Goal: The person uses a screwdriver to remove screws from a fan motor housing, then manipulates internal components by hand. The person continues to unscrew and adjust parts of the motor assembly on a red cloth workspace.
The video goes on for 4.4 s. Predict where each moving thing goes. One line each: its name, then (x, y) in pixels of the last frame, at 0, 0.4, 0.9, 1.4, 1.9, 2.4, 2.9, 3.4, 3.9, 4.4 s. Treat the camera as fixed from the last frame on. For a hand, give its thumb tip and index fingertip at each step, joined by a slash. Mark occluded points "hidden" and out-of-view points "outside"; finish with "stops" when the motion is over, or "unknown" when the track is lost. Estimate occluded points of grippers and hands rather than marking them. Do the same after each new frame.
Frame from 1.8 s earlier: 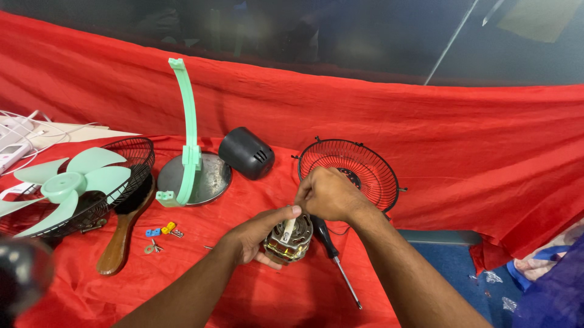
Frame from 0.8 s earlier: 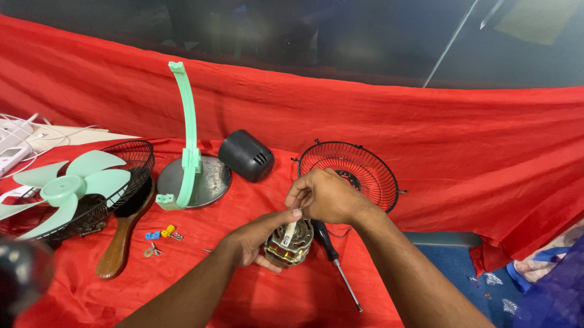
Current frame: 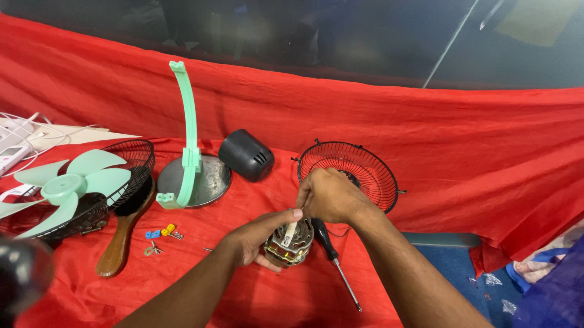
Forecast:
metal fan motor with bracket: (289, 242) (292, 243) (286, 230) (286, 227) (287, 229) (286, 230) (284, 233) (284, 235) (282, 236) (280, 238)
left hand: (299, 209)/(301, 226) (297, 209)/(301, 227) (263, 184)/(297, 216) (277, 189)/(297, 214) (280, 191)/(299, 217) (280, 189)/(300, 219) (277, 189)/(299, 219) (275, 190)/(300, 220) (273, 190)/(297, 218) (271, 187)/(297, 220)
right hand: (307, 212)/(304, 208) (309, 202)/(307, 201) (292, 197)/(292, 187) (287, 195)/(304, 201) (303, 195)/(303, 196) (299, 192)/(298, 191) (294, 196)/(288, 192) (292, 197)/(290, 193) (288, 199)/(287, 190) (290, 196)/(281, 190)

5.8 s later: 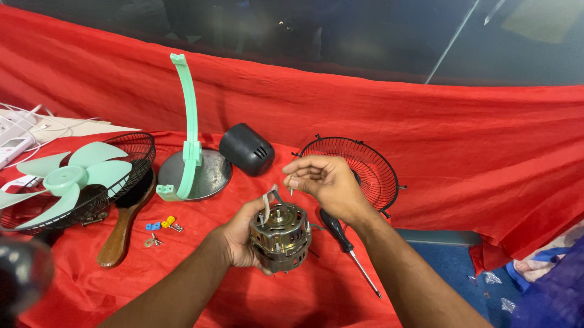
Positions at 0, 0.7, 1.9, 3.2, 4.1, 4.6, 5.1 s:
metal fan motor with bracket: (280, 239) (264, 220) (265, 218) (266, 227) (274, 231) stops
small silver screw: (291, 190) (301, 244) hidden hidden hidden hidden hidden
left hand: (269, 187)/(300, 223) (251, 188)/(273, 206) (252, 196)/(276, 208) (258, 193)/(282, 216) (255, 194)/(282, 215) (271, 218)/(282, 216) (279, 226)/(273, 217)
right hand: (291, 183)/(286, 172) (308, 230)/(307, 230) (278, 222)/(285, 207) (266, 226)/(269, 218) (280, 233)/(282, 224) (282, 237)/(285, 224) (279, 238)/(287, 231)

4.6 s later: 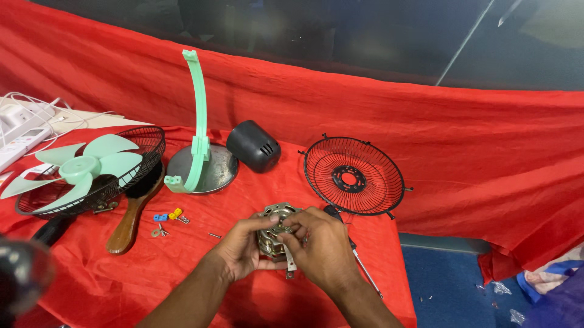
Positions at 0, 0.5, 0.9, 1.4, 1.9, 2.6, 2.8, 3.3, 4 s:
left hand: (274, 217)/(285, 215) (281, 225)/(277, 215) (282, 227)/(280, 217) (281, 225)/(281, 219) (283, 227)/(284, 221) (282, 227)/(285, 221) (282, 225)/(285, 220) (281, 224)/(286, 219) (282, 228)/(286, 222)
right hand: (283, 236)/(287, 223) (280, 237)/(288, 231) (283, 240)/(289, 237) (281, 236)/(295, 236) (288, 238)/(287, 234) (287, 234)/(291, 236) (284, 234)/(289, 233) (283, 231)/(296, 241) (292, 241)/(285, 232)

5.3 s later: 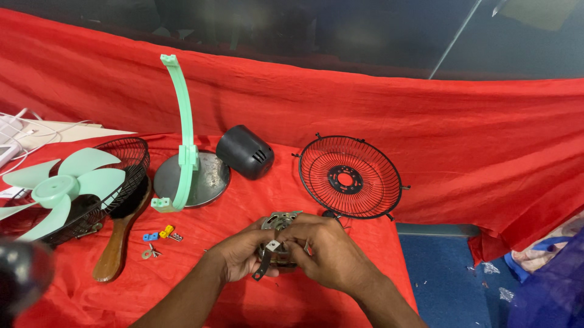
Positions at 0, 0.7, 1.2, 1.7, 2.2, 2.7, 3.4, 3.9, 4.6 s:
right hand: (291, 247)/(280, 236) (284, 245)/(282, 240) (286, 247)/(278, 236) (282, 244)/(280, 235) (288, 249)/(276, 236) (285, 241)/(282, 229) (286, 241)/(289, 234) (289, 238)/(287, 231) (288, 241)/(295, 242)

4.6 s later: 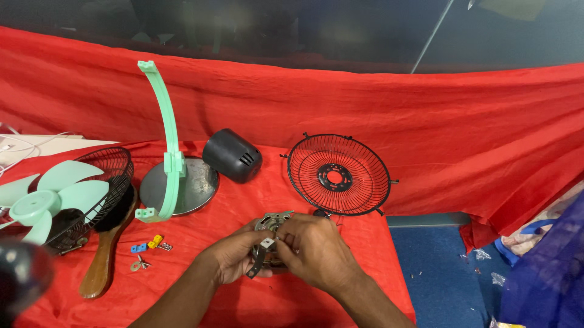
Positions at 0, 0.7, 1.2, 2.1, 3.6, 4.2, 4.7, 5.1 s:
right hand: (278, 243)/(285, 243) (276, 243)/(277, 235) (283, 249)/(274, 240) (279, 247)/(292, 244) (281, 245)/(285, 245) (278, 247)/(275, 236) (277, 242)/(293, 246) (287, 245)/(283, 245)

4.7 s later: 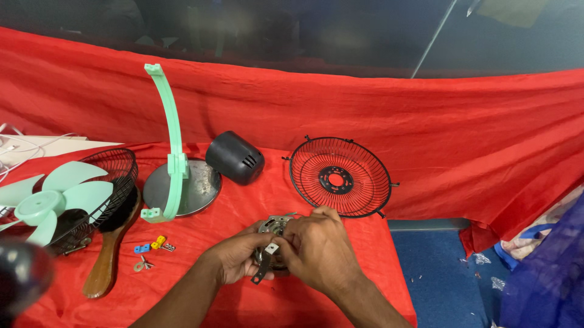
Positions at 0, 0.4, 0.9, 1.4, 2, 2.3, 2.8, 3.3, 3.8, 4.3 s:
right hand: (278, 244)/(293, 248) (287, 247)/(283, 247) (292, 250)/(278, 246) (276, 241)/(295, 247) (283, 245)/(280, 241) (274, 240)/(291, 242) (277, 241)/(287, 241) (291, 251)/(278, 241) (272, 238)/(293, 239) (284, 244)/(282, 239)

